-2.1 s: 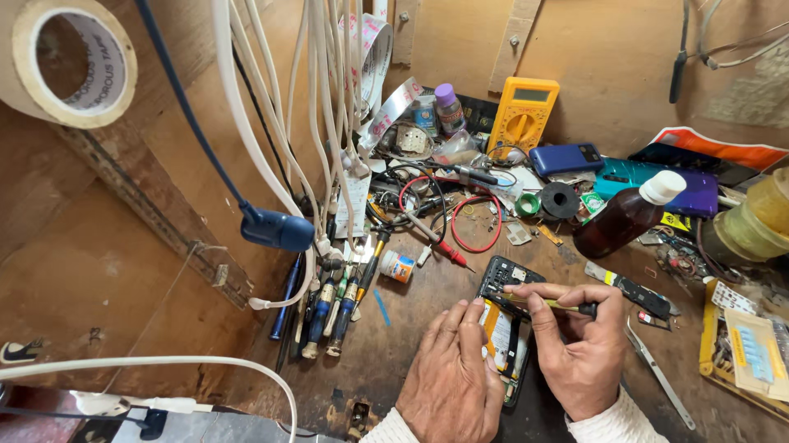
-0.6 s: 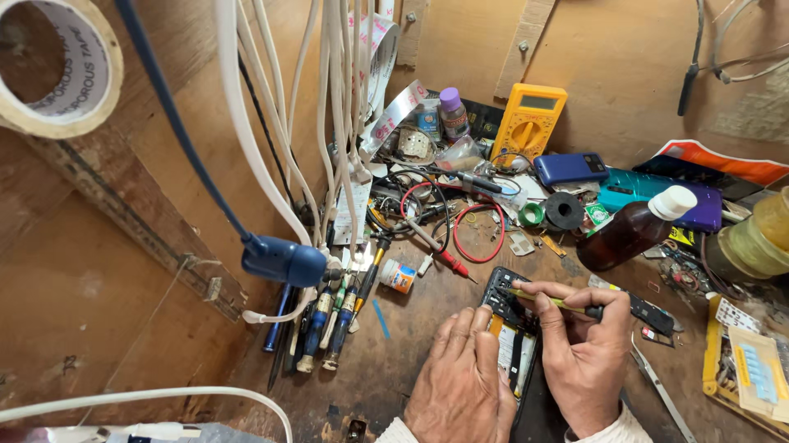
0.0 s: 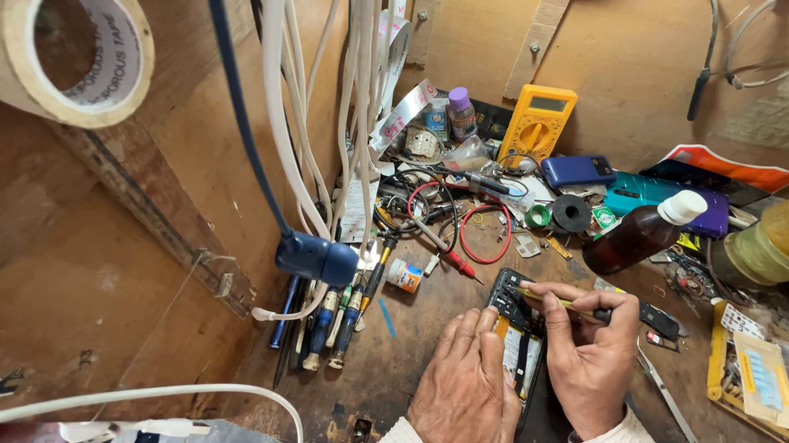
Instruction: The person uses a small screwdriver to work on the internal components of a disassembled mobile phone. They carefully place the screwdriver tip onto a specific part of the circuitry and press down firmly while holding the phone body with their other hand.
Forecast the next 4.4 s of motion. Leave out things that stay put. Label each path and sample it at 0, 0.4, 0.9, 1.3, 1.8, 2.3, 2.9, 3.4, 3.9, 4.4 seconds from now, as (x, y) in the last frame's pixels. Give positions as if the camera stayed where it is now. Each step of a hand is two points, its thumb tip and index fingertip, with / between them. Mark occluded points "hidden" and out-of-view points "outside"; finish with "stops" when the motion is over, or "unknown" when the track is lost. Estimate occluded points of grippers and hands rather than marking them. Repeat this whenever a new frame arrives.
small yellow screwdriver with black cap: (565, 304) (561, 305) (568, 300) (652, 299) (584, 333) (576, 330) (572, 328) (570, 331) (568, 329) (563, 327)
opened phone with exposed circuitry: (514, 345) (514, 345) (516, 346) (524, 350) (531, 361) (534, 358) (528, 348) (531, 348) (522, 347) (517, 344)
left hand: (506, 377)/(490, 329) (507, 381)/(491, 327) (507, 384)/(494, 323) (514, 380)/(502, 322) (543, 416)/(504, 327) (551, 420)/(498, 314) (544, 410)/(503, 319) (543, 404)/(505, 319) (530, 391)/(490, 311) (523, 392)/(483, 312)
right hand: (549, 297)/(580, 302) (546, 300)/(575, 309) (552, 296)/(583, 302) (637, 292)/(682, 294) (570, 327)/(599, 320) (561, 325)/(588, 327) (559, 324)/(590, 330) (558, 328)/(585, 333) (553, 326)/(581, 331) (550, 323)/(580, 330)

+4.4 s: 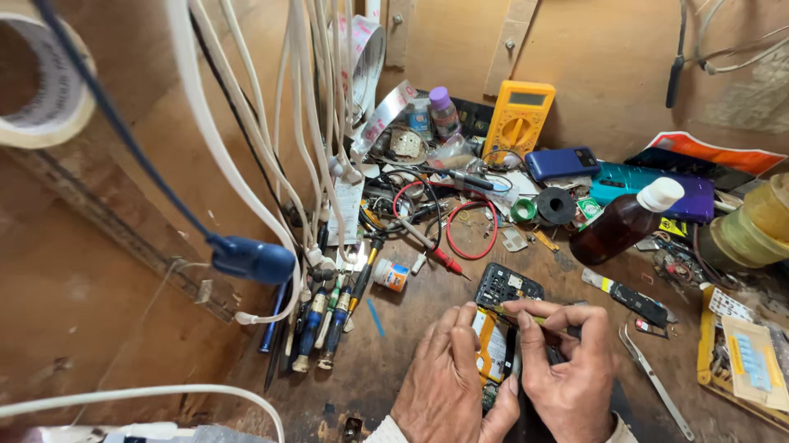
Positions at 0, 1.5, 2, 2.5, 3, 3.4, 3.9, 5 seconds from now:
small yellow screwdriver with black cap: (538, 320) (552, 340) (587, 281) (578, 304) (550, 316) (546, 313) (551, 312) (554, 311)
opened phone with exposed circuitry: (496, 338) (508, 329) (516, 343) (511, 339) stops
left hand: (504, 386)/(462, 310) (527, 344)/(474, 323) (504, 330)/(511, 318) (500, 325)/(507, 306) (496, 324)/(505, 307) (498, 323)/(506, 303) (483, 317)/(502, 311) (486, 308)/(501, 315)
right hand: (525, 317)/(553, 322) (537, 337)/(548, 326) (591, 285)/(553, 303) (549, 303)/(540, 297) (520, 310)/(518, 303) (512, 306)/(512, 303) (517, 307)/(517, 304) (521, 305)/(518, 303)

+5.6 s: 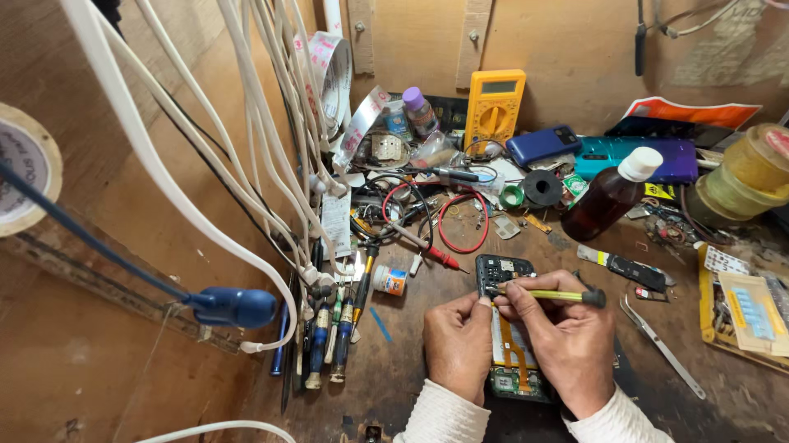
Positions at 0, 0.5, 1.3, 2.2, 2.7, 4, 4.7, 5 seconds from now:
small yellow screwdriver with black cap: (550, 294) (555, 301) (556, 298) (554, 301) (550, 301) (733, 288) (684, 277) (531, 298)
left hand: (487, 299)/(501, 298) (486, 299)/(501, 297) (491, 307)/(507, 295) (489, 302)/(505, 295) (487, 303)/(500, 301) (484, 303)/(485, 293) (488, 304)/(493, 295) (486, 302)/(493, 294)
right hand: (514, 292)/(515, 289) (523, 300)/(523, 295) (519, 295)/(516, 295) (518, 297)/(516, 294) (515, 296)/(513, 298) (711, 308)/(717, 297) (657, 291)/(660, 291) (529, 309)/(535, 301)

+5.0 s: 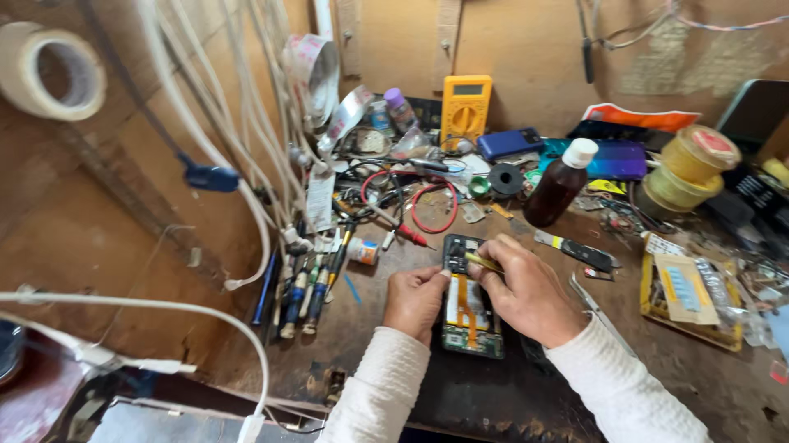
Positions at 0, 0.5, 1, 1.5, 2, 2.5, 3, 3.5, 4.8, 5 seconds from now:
small yellow screwdriver with black cap: (482, 261) (459, 258) (474, 247) (511, 221) (543, 225) (508, 250) (501, 251) (502, 253) (480, 242) (473, 238)
right hand: (479, 270)/(486, 265) (459, 267)/(467, 260) (465, 263)/(468, 260) (503, 234)/(494, 226) (521, 235)/(521, 228) (488, 253)/(527, 217) (481, 255)/(516, 217) (482, 257)/(517, 219) (465, 245)/(486, 220) (460, 245)/(475, 215)

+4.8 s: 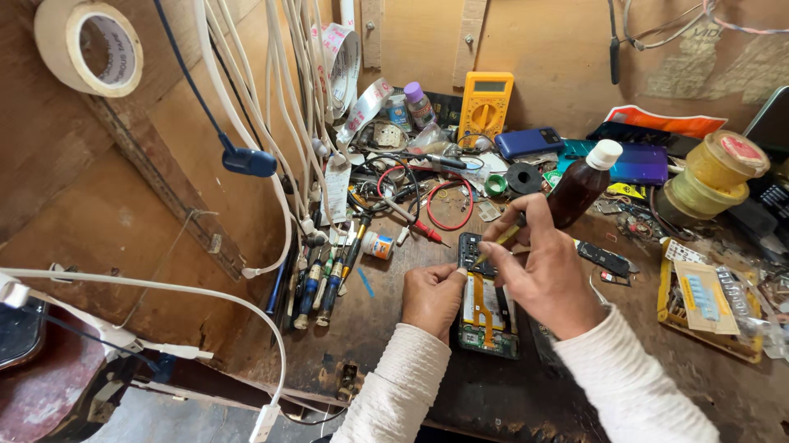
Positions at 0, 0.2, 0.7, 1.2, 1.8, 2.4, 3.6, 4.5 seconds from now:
small yellow screwdriver with black cap: (501, 240) (493, 236) (499, 236) (495, 234) (504, 235) (502, 238) (503, 244) (516, 255)
left hand: (466, 269)/(475, 268) (466, 268)/(475, 271) (466, 268)/(475, 266) (464, 269)/(473, 269) (463, 269)/(471, 266) (467, 268)/(475, 271) (468, 272)/(474, 281) (472, 284)/(474, 254)
right hand: (485, 242)/(508, 217) (479, 242)/(496, 212) (481, 241)/(503, 217) (481, 243)/(496, 214) (485, 241)/(506, 215) (487, 244)/(509, 216) (480, 252)/(503, 226) (501, 252)/(531, 233)

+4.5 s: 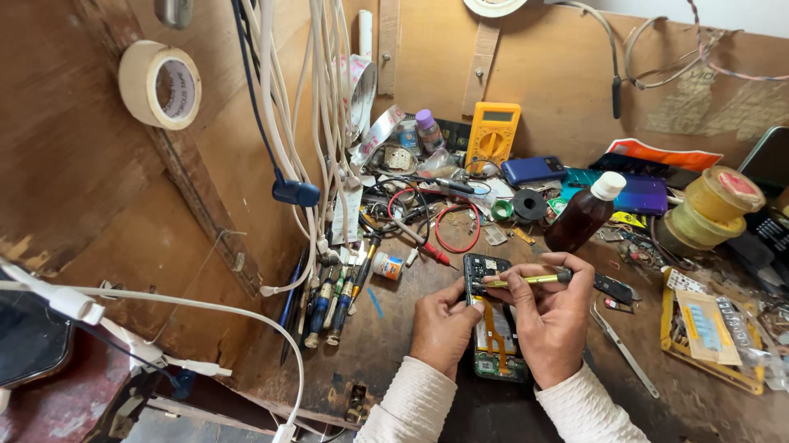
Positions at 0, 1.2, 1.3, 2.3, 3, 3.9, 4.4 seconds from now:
small yellow screwdriver with black cap: (528, 279) (528, 277) (530, 277) (612, 266) (630, 347) (639, 352) (699, 314)
opened phone with exposed circuitry: (496, 317) (496, 318) (497, 317) (499, 316) (499, 314) (511, 311) (517, 313)
left hand: (482, 306)/(484, 276) (484, 304)/(484, 278) (484, 305)/(484, 279) (484, 305)/(482, 275) (492, 316)/(481, 292) (541, 334)/(508, 269) (543, 344)/(514, 274)
right hand: (513, 277)/(542, 259) (513, 274)/(544, 267) (514, 273)/(546, 267) (604, 259)/(649, 247) (618, 337)/(648, 317) (630, 338)/(650, 322) (670, 302)/(668, 302)

